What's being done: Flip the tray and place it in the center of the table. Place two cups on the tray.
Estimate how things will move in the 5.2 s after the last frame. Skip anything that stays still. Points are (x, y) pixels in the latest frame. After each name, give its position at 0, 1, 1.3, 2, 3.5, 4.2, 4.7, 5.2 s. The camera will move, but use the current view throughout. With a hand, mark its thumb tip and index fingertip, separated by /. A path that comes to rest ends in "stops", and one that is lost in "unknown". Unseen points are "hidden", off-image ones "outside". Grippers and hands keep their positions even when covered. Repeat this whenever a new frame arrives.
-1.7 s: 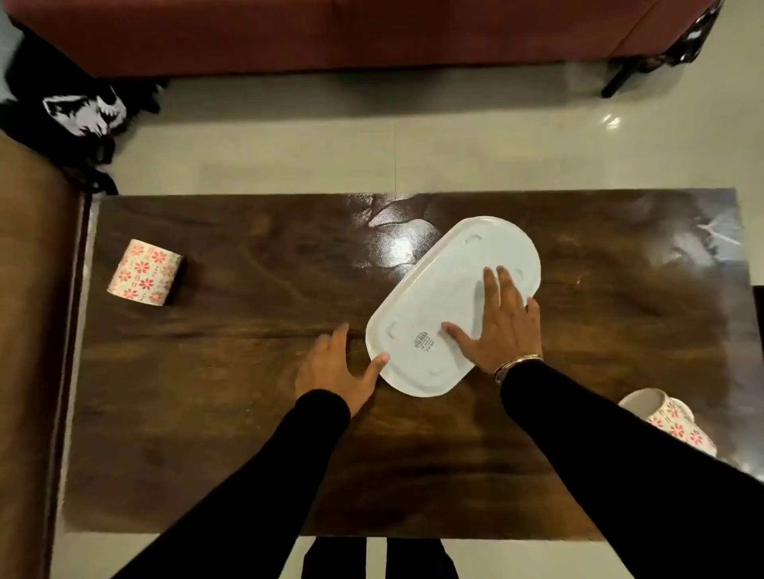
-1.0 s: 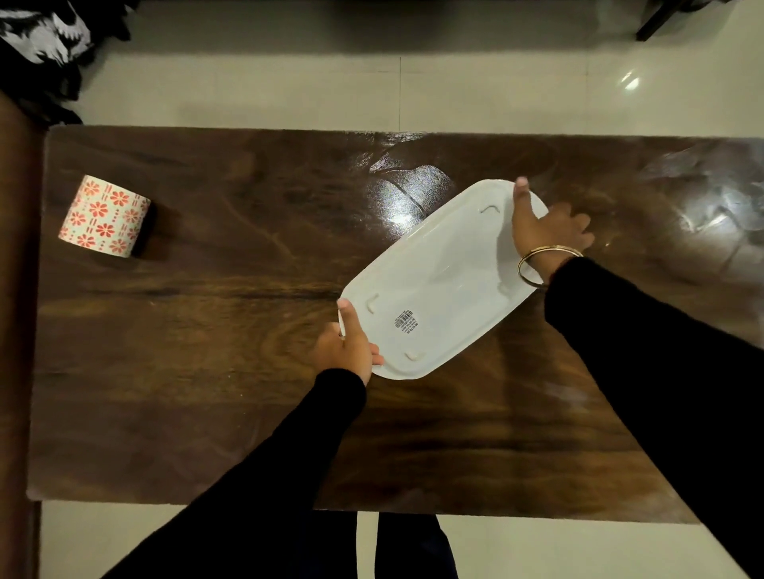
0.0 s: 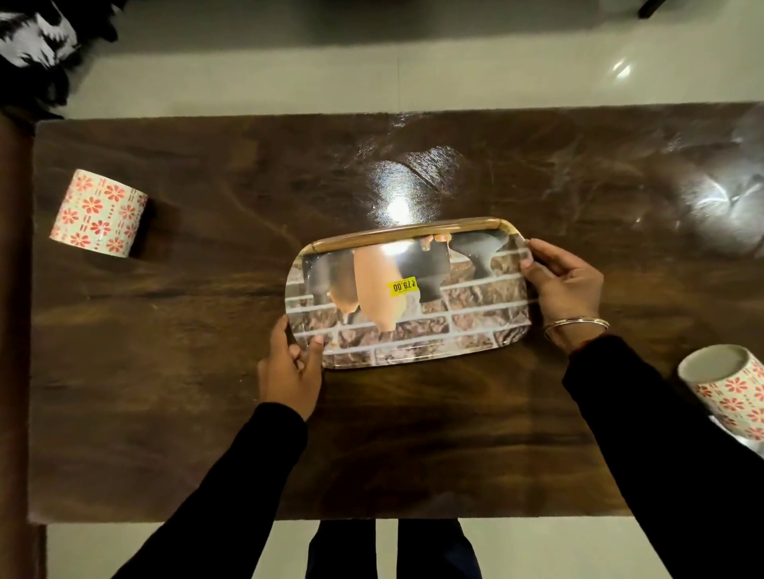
white mug with red flowers: (728, 389) (728, 389) (728, 389) (724, 372) (508, 274) stops
white mug with red flowers: (99, 214) (99, 214) (99, 214) (99, 214) (99, 214) (99, 214) (105, 227) (348, 276)
left hand: (315, 335)/(285, 315) (419, 344)/(400, 325) (535, 362)/(521, 341) (561, 378)/(549, 359) (361, 372)/(351, 359) (231, 365)/(212, 355) (209, 369)/(191, 359) (280, 348)/(265, 333)
right hand: (522, 265)/(531, 246) (574, 310)/(584, 308) (711, 375)/(655, 380) (756, 353)/(742, 380) (424, 325)/(501, 329) (195, 277)/(170, 227) (112, 256)/(55, 203) (312, 297)/(355, 247)

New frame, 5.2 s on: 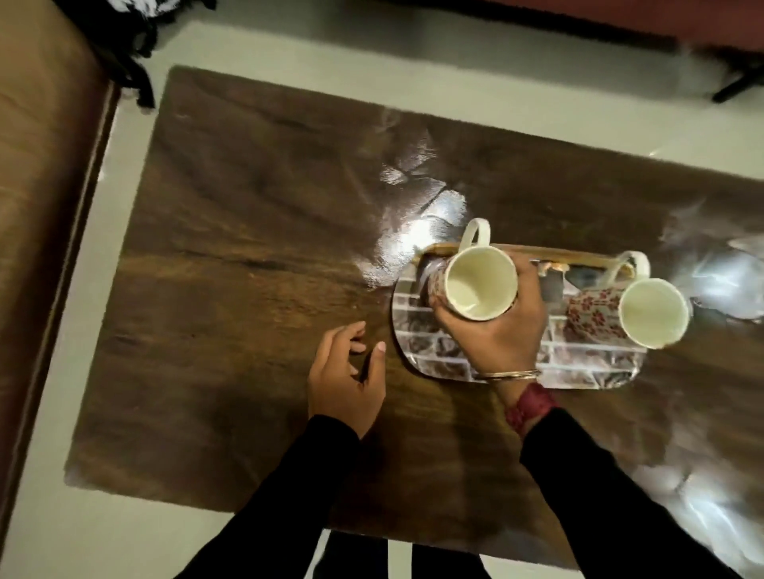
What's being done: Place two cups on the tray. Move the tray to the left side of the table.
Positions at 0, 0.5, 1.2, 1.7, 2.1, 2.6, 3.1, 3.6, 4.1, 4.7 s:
printed serving tray with white underside: (543, 322) (543, 322) (458, 281) (253, 236) (183, 212) (184, 211) (194, 214) stops
white mug with red flowers: (475, 283) (147, 257) stops
left hand: (378, 345)/(364, 326) (400, 322)/(386, 310) (354, 319)/(342, 324) (233, 334)/(226, 349) (192, 312)/(191, 330) (189, 313)/(187, 331) (201, 329)/(210, 336) (338, 326)/(285, 288) (486, 354)/(439, 260) outside
right hand: (436, 297)/(493, 255) (451, 344)/(515, 299) (574, 264)/(570, 257) (335, 134)/(330, 128) (253, 99)/(247, 103) (242, 102)/(235, 96) (275, 143)/(279, 122) (341, 268)/(375, 205) (515, 314)/(586, 254) outside

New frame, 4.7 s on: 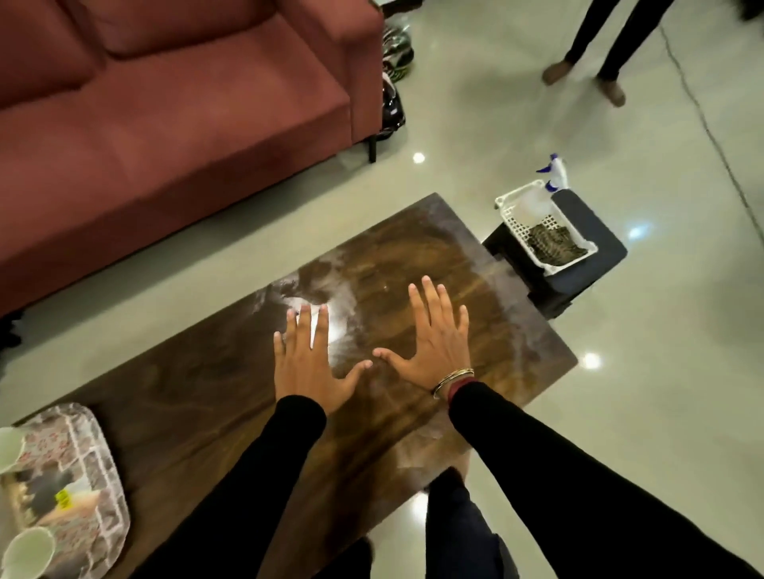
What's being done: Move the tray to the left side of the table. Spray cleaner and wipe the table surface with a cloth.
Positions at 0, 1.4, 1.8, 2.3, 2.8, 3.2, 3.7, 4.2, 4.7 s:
white spray bottle with blue nozzle: (540, 195) (540, 195) (540, 195) (540, 193) (485, 247) (459, 286) (443, 298) (448, 310) (454, 331)
dark checkered cloth: (554, 245) (554, 245) (554, 245) (559, 244) (548, 216) (499, 228) (443, 216) (442, 215) (439, 241)
left hand: (369, 357)/(319, 305) (573, 217)/(534, 186) (574, 195)/(534, 169) (553, 199)/(543, 175) (500, 234)/(493, 219) (466, 269)/(459, 263) (447, 279)/(440, 273) (452, 287)/(442, 283) (460, 310)/(450, 304)
right hand: (376, 348)/(415, 286) (543, 249)/(561, 217) (533, 245)/(557, 225) (547, 240)/(557, 226) (562, 202)/(542, 199) (500, 220)/(493, 217) (428, 212)/(433, 198) (430, 221)/(431, 203) (433, 252)/(424, 232)

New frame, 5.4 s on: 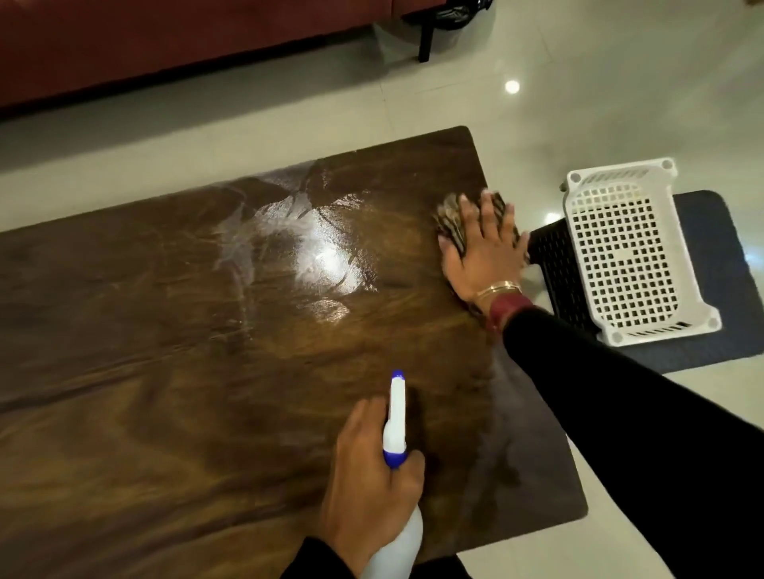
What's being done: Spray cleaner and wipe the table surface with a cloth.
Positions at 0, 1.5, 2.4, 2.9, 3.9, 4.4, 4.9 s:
white spray bottle with blue nozzle: (395, 470) outside outside outside outside outside (180, 470)
dark checkered cloth: (477, 229) (482, 456) (541, 428) (466, 481) (299, 394) (363, 309) (368, 303)
left hand: (419, 451)/(405, 417) outside/(420, 578) outside outside outside (240, 547)/(213, 521) (239, 440)/(223, 413)
right hand: (443, 240)/(464, 200) (446, 482)/(453, 414) (504, 430)/(538, 386) (433, 510)/(450, 441) (276, 402)/(298, 343) (336, 306)/(376, 271) (350, 331)/(372, 280)

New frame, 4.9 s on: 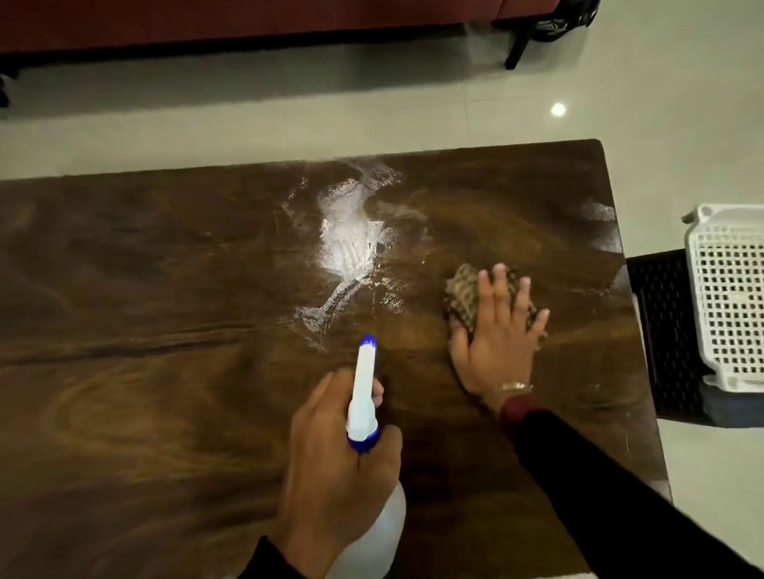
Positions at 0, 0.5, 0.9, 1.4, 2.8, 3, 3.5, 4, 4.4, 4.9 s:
white spray bottle with blue nozzle: (365, 449) (366, 378) (341, 371) (269, 371) (121, 500) (126, 552) outside outside outside outside
dark checkered cloth: (492, 303) (383, 296) (432, 165) (416, 222) (348, 271) (312, 254) (347, 363) (362, 484) (287, 457) (311, 477)
left hand: (388, 425)/(385, 395) (385, 356)/(385, 332) (365, 351)/(355, 321) (301, 346)/(288, 318) (167, 474)/(152, 440) (188, 517)/(149, 492) outside outside outside outside
right hand: (454, 329)/(481, 280) (360, 332)/(360, 285) (392, 172)/(424, 137) (381, 248)/(399, 202) (316, 299)/(335, 248) (271, 270)/(299, 222) (304, 379)/(336, 328) (329, 535)/(344, 459) (242, 484)/(276, 420) (262, 487)/(309, 437)

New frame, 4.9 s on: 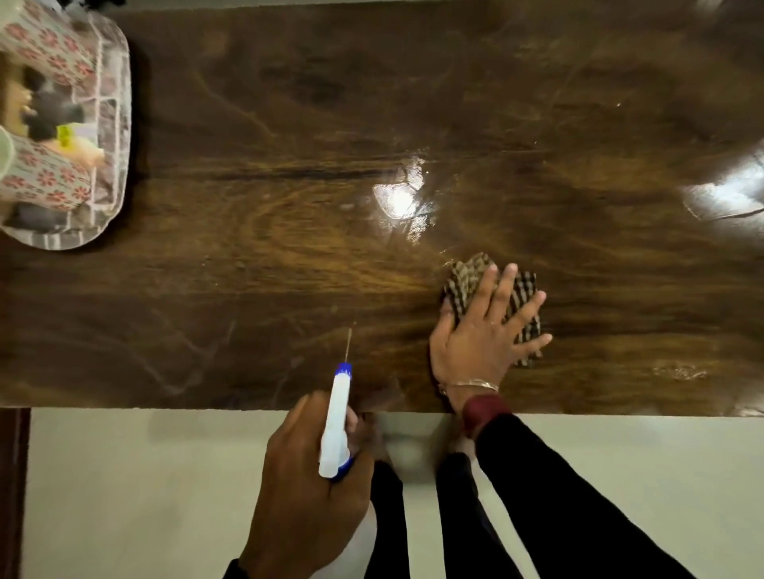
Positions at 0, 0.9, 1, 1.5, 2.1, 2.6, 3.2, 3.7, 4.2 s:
white spray bottle with blue nozzle: (338, 472) (285, 401) (282, 381) (295, 287) (317, 200) (327, 140) (311, 132) (250, 194) (194, 200)
dark checkered cloth: (494, 306) (340, 247) (320, 265) (401, 151) (462, 73) (432, 92) (331, 109) (322, 30) (326, 49)
left hand: (378, 444)/(350, 405) (306, 378)/(302, 342) (309, 355)/(306, 300) (319, 266)/(316, 238) (340, 186)/(333, 148) (349, 123)/(341, 91) (334, 103)/(317, 81) (267, 168)/(262, 156) (212, 170)/(204, 155)
right hand: (444, 311)/(489, 272) (300, 273)/(327, 214) (292, 298)/(301, 240) (359, 163)/(390, 117) (421, 77)/(459, 46) (402, 123)/(427, 76) (312, 148)/(307, 97) (286, 54)/(307, 12) (294, 76)/(310, 34)

